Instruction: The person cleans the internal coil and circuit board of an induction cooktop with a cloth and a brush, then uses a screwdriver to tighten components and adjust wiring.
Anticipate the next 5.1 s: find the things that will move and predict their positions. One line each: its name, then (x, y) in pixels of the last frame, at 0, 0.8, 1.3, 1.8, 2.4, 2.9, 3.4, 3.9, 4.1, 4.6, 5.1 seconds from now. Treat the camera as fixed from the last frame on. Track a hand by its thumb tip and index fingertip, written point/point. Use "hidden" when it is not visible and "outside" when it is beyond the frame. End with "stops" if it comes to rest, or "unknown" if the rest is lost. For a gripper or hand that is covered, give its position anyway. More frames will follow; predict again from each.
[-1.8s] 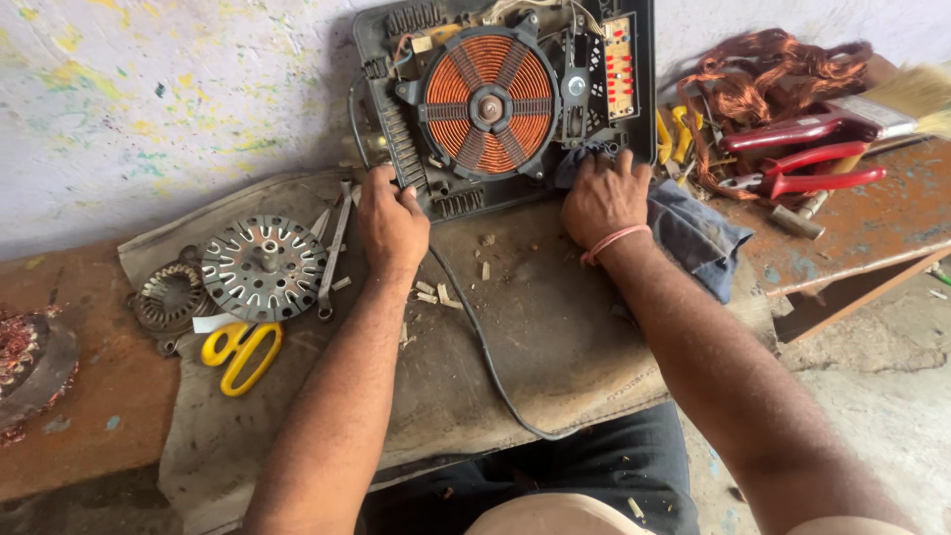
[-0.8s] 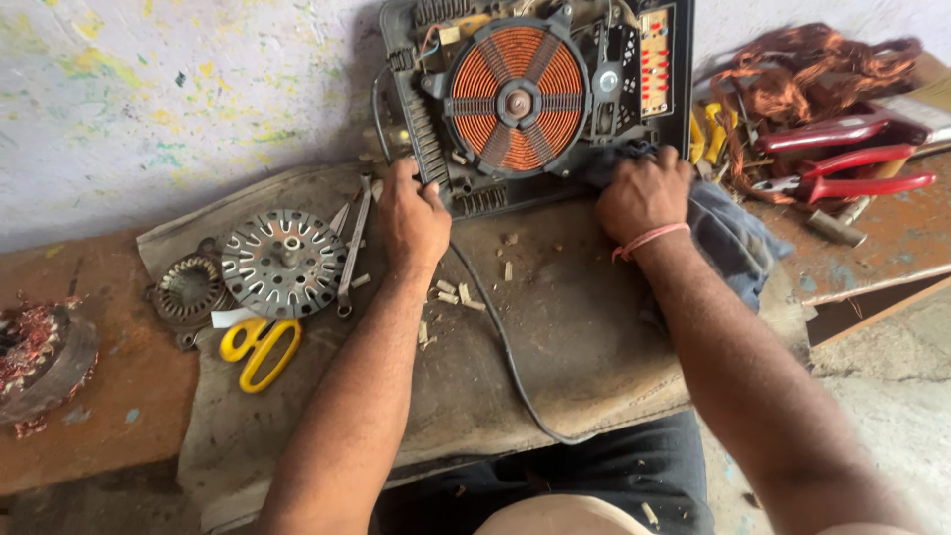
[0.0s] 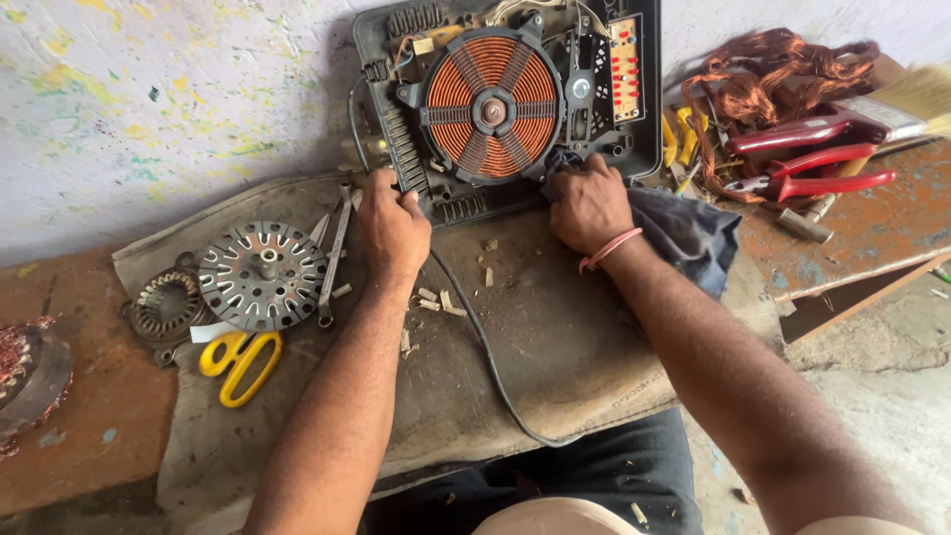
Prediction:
blue-grey cloth: (685, 238) (686, 237) (689, 236) (702, 234) (691, 233) (692, 234) (702, 231) (692, 231) (698, 237) (684, 234) (673, 213)
right hand: (561, 206)/(561, 193) (557, 195)/(552, 184) (564, 207)/(561, 196) (589, 183)/(596, 184) (583, 193)/(567, 184) (581, 191)/(564, 181) (597, 173)/(586, 169) (587, 190)/(583, 182) (580, 195)/(575, 179) (565, 193)/(559, 179) (605, 91)/(602, 58)

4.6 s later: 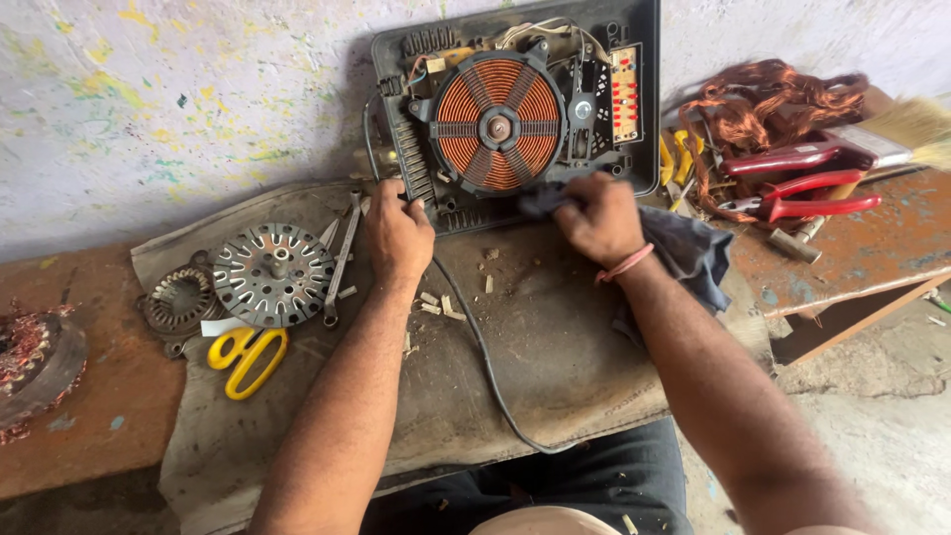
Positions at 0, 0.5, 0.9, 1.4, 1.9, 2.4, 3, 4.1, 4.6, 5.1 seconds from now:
blue-grey cloth: (681, 250) (667, 229) (656, 219) (657, 220) (655, 220) (656, 220) (657, 225) (607, 262) (610, 274) (635, 223)
right hand: (569, 207)/(564, 194) (610, 113)/(608, 83) (588, 151)/(581, 129) (580, 155)/(577, 140) (585, 159)/(582, 143) (587, 162)/(585, 149) (590, 163)/(585, 125) (592, 132)/(575, 87) (590, 143)/(574, 98) (702, 160)/(712, 153)

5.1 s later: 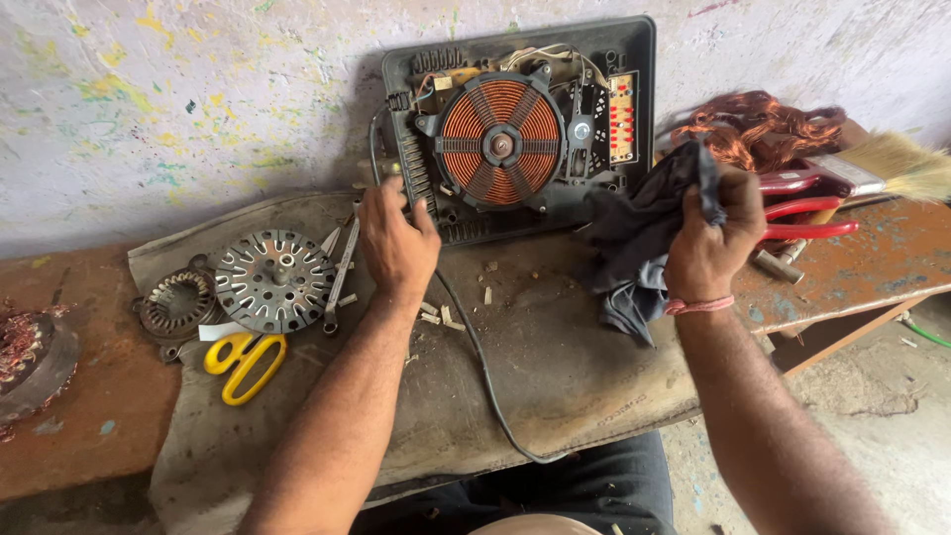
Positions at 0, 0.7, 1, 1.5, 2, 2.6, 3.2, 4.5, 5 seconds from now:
blue-grey cloth: (642, 238) (587, 299) (581, 299) (563, 303) stops
red-handled paintbrush: (835, 177) (835, 177) (881, 162) outside (720, 256) (744, 288) (894, 167) (668, 149) (672, 147)
left hand: (421, 199)/(402, 181) (552, 286)/(578, 259) (567, 344)/(556, 263) (527, 262)/(523, 248) (566, 179)/(601, 166) (569, 184)/(643, 187) (450, 163)/(450, 150) (417, 199)/(409, 199) (416, 199)/(411, 202)
right hand: (696, 183)/(706, 176) (776, 171)/(767, 143) (810, 181)/(771, 164) (816, 126)/(804, 74) (667, 284)/(681, 209) (746, 293)/(749, 257) (835, 204)/(852, 158) (672, 146)/(679, 144) (667, 149)/(681, 155)

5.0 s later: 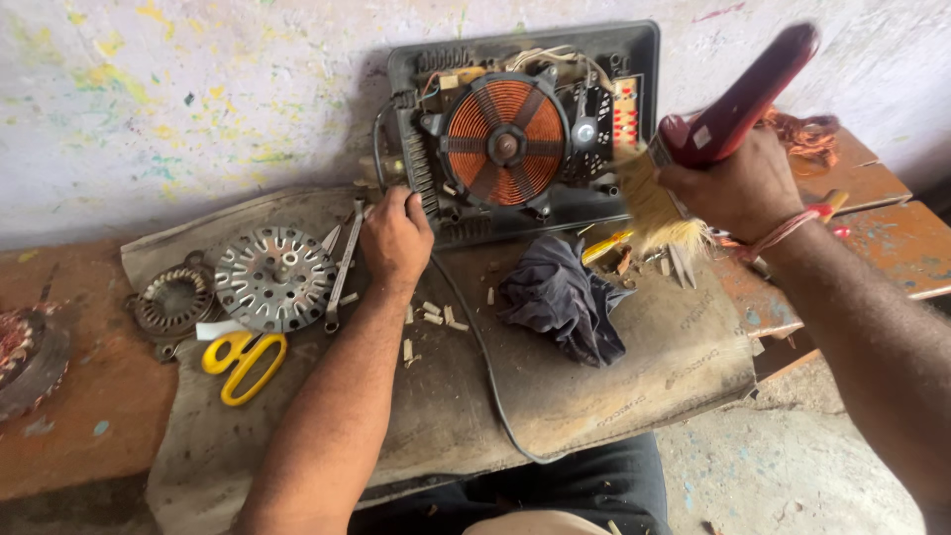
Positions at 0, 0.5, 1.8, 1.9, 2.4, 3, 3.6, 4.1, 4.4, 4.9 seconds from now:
red-handled paintbrush: (681, 153) (678, 151) (686, 159) (695, 145) (708, 124) (678, 107) (572, 247) (511, 72) (546, 84) (518, 92)
left hand: (417, 197)/(411, 200) (418, 199)/(411, 198) (424, 197)/(416, 196) (422, 198)/(414, 198) (422, 200)/(416, 199) (419, 198)/(411, 200) (562, 264)/(547, 198) (498, 83)/(500, 79) (505, 100)/(524, 56) (496, 115)/(484, 92)
right hand: (670, 155)/(684, 161) (678, 146)/(685, 157) (666, 164)/(683, 156) (688, 138)/(699, 145) (689, 124)/(700, 134) (661, 116)/(675, 120) (560, 259)/(557, 233) (644, 168)/(653, 151) (644, 182)/(654, 152) (644, 185)/(656, 150)

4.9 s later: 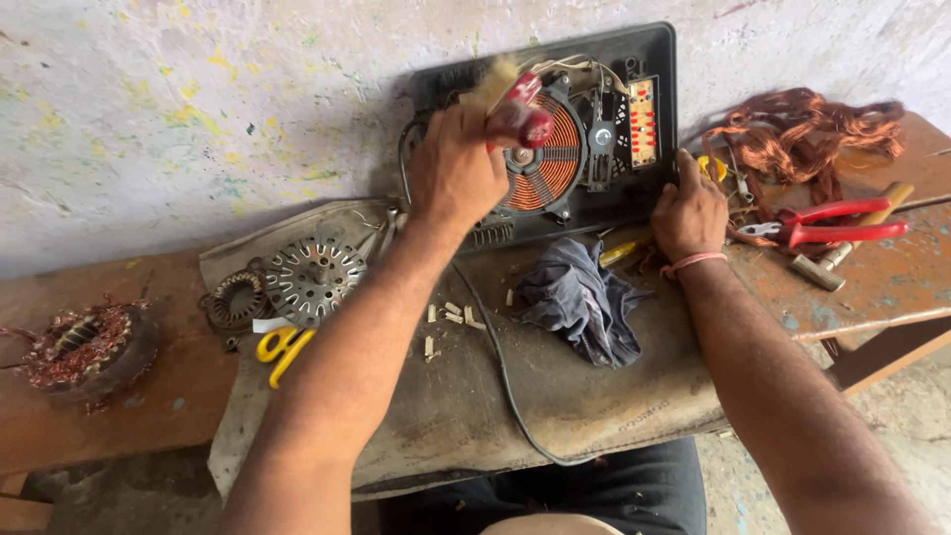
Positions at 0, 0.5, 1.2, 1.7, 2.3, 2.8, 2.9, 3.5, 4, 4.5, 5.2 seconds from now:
red-handled paintbrush: (511, 107) (557, 133) (436, 79) (437, 70) (418, 111) (426, 116) (445, 170) (459, 201) (446, 190) (447, 204) (358, 293)
left hand: (492, 130)/(479, 110) (546, 149)/(537, 131) (436, 113)/(422, 90) (436, 102)/(420, 72) (435, 146)/(419, 136) (442, 150)/(422, 139) (453, 208)/(436, 199) (467, 248)/(444, 230) (458, 224)/(434, 195) (449, 235)/(433, 226) (353, 293)/(357, 286)
right hand: (668, 185)/(679, 148) (664, 183)/(677, 148) (661, 189)/(677, 154) (661, 189)/(674, 155) (657, 190)/(672, 157) (660, 190)/(676, 156) (659, 191)/(676, 158) (660, 191)/(681, 159) (659, 191)/(678, 160) (660, 187)/(675, 158) (633, 258)/(607, 243)

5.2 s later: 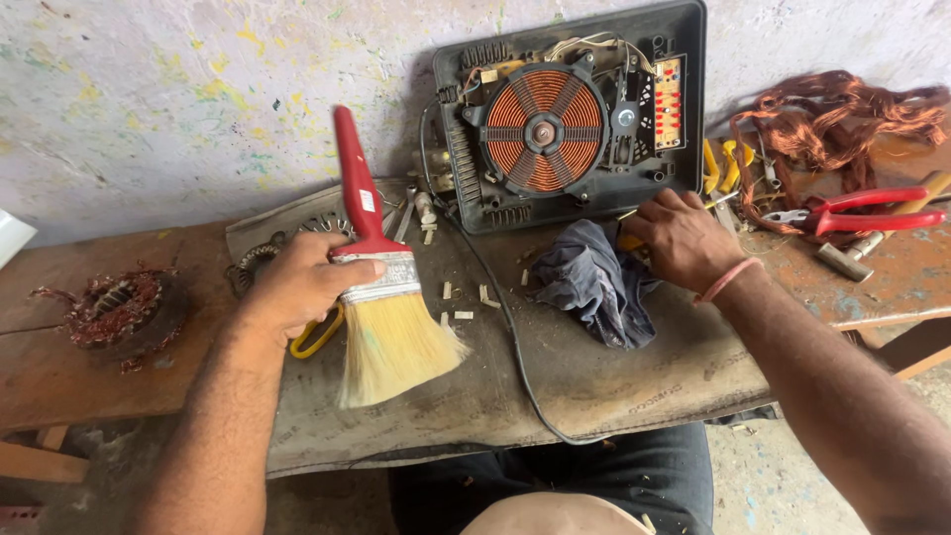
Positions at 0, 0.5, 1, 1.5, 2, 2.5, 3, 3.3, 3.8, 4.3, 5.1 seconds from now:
red-handled paintbrush: (377, 270) (405, 266) (386, 277) stops
yellow screwdriver: (630, 242) (762, 214) (661, 213) (656, 235) (656, 223) (653, 94) (626, 81) (626, 81) (633, 74) (614, 43) (605, 49)
left hand: (373, 271)/(377, 264) (400, 249)/(392, 260) (491, 202)/(502, 178) (514, 185)/(516, 188) (517, 170)/(521, 186) (602, 238)/(589, 229) (596, 244)/(570, 223) stops
right hand: (658, 245)/(631, 229) (759, 210)/(824, 167) (700, 214)/(762, 194) (686, 260)/(692, 243) (690, 245)/(694, 224) (670, 113)/(671, 111) (647, 103)/(648, 94) (643, 100)/(645, 92) (652, 78)/(658, 80) (606, 59)/(623, 23) (638, 49)/(625, 20)

